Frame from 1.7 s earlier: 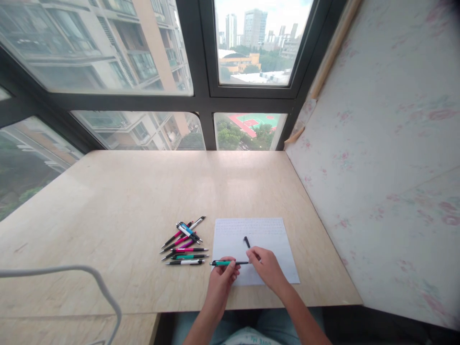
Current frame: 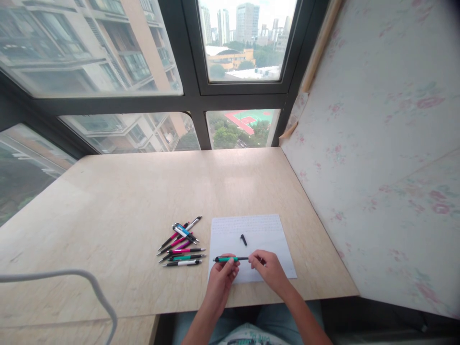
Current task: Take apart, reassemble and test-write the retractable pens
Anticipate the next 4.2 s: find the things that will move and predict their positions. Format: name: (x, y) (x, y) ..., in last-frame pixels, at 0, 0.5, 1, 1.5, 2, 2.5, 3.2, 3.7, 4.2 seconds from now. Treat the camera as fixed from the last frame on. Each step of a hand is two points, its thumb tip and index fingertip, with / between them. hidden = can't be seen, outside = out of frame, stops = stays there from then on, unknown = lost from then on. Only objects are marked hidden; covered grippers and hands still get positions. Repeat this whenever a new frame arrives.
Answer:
black front pen barrel tube: (244, 259) (246, 259) (245, 263) (246, 261) (246, 259) (245, 258) (246, 260) (250, 254) (251, 237)
right hand: (250, 257)/(250, 267) (254, 249)/(250, 264) (246, 264)/(246, 269) (249, 263)/(249, 263) (249, 262)/(249, 256) (250, 261)/(248, 256) (250, 257)/(250, 265) (260, 256)/(256, 256) (258, 240)/(256, 242)

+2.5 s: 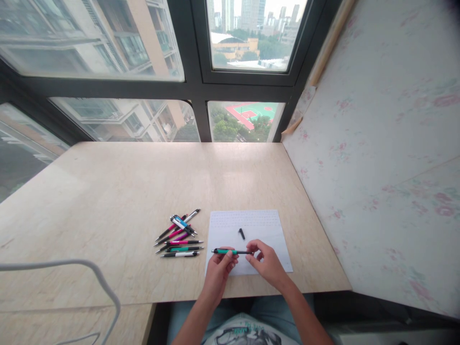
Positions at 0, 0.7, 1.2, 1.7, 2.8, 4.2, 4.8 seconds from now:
black front pen barrel tube: (243, 252) (244, 253) (249, 248) (249, 232) (245, 235) stops
right hand: (247, 255)/(246, 250) (248, 251)/(248, 258) (258, 250)/(254, 250) (256, 234)/(254, 236) (250, 251)/(249, 254) (252, 251)/(249, 253) (248, 256)/(244, 254)

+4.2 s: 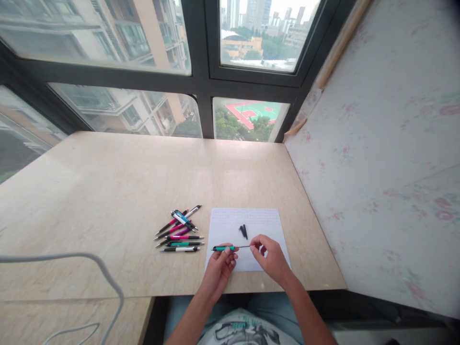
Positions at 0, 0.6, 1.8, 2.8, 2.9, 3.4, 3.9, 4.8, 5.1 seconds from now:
green retractable pen body: (224, 248) (225, 248) (220, 247) (222, 244) (223, 245) (233, 245) (228, 245) (229, 248) (232, 250)
thin ink refill: (241, 246) (241, 248) (237, 245) (257, 231) (253, 232) (249, 234) stops
left hand: (230, 249)/(230, 246) (231, 249)/(232, 245) (228, 247)/(228, 244) (228, 244)/(228, 242) (230, 246)/(229, 242) (242, 249)/(239, 249) (236, 246)/(234, 246) (238, 250)/(236, 251) (238, 255)/(238, 255)
right hand: (253, 248)/(251, 250) (249, 253)/(245, 251) (255, 233)/(252, 233) (263, 241)/(259, 242) (259, 240)/(256, 241) (246, 243)/(239, 249) (256, 234)/(254, 238) (241, 248)/(238, 251) (239, 251)/(237, 252)

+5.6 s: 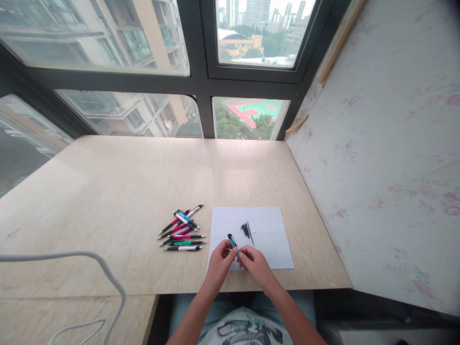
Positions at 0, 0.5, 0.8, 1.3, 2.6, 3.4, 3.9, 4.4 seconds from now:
green retractable pen body: (233, 242) (244, 245) (262, 239) (259, 232) (257, 231) (259, 230) (233, 244) (232, 247)
left hand: (238, 248)/(236, 252) (246, 256)/(247, 258) (237, 248)/(237, 246) (237, 250)/(238, 246) (244, 258)/(247, 263) (243, 254)/(246, 257) (237, 247)/(240, 247) (238, 250)/(238, 246)
right hand: (239, 253)/(237, 258) (245, 250)/(241, 240) (262, 233)/(260, 228) (268, 231)/(266, 228) (259, 243)/(257, 249) (261, 238)/(262, 242) (254, 239)/(251, 243) (259, 234)/(254, 234)

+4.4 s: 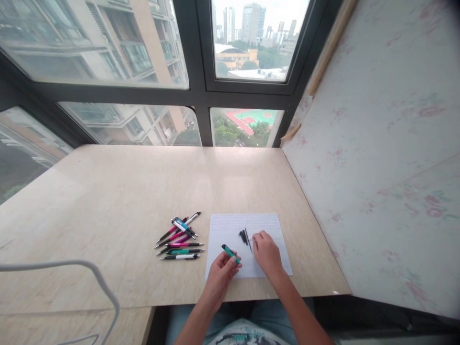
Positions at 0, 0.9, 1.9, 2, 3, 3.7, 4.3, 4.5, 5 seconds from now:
thin ink refill: (249, 241) (249, 241) (249, 241) (249, 241) (249, 241) (248, 241) (252, 245) (251, 249) (259, 239)
right hand: (257, 241)/(253, 241) (247, 253)/(243, 252) (243, 259)/(239, 260) (242, 260)/(238, 262) (239, 265)/(238, 264) (250, 246)/(247, 248) (259, 239)/(253, 239) (256, 244)/(255, 242) (267, 248)/(262, 244)

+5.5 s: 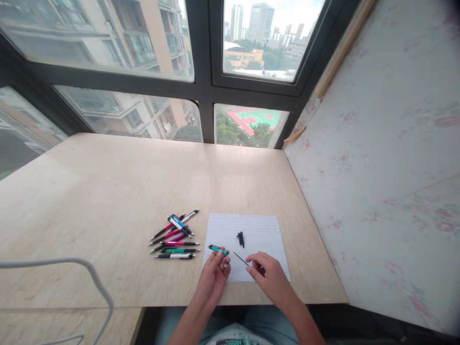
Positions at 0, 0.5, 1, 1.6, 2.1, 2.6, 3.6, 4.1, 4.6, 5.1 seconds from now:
green retractable pen body: (218, 250) (216, 250) (228, 257) (222, 254) (221, 253) (219, 253) (216, 250) (216, 250) (221, 253) (215, 251)
thin ink refill: (242, 260) (240, 261) (243, 264) (238, 260) (235, 258) (234, 260) (233, 253) (232, 254) (238, 258) (231, 253)
left hand: (224, 254)/(222, 251) (222, 253)/(219, 251) (234, 261)/(234, 259) (227, 257)/(226, 254) (225, 255)/(225, 253) (224, 257)/(223, 254) (223, 253)/(221, 250) (223, 253)/(221, 250) (228, 256)/(227, 253) (220, 253)/(220, 251)
right hand: (249, 267)/(244, 266) (249, 265)/(244, 269) (247, 262)/(241, 262) (247, 264)/(244, 269) (252, 258)/(245, 252) (249, 243)/(244, 239) (251, 256)/(250, 260) (254, 258)/(252, 261) (249, 260)/(248, 263) (247, 256)/(243, 246)

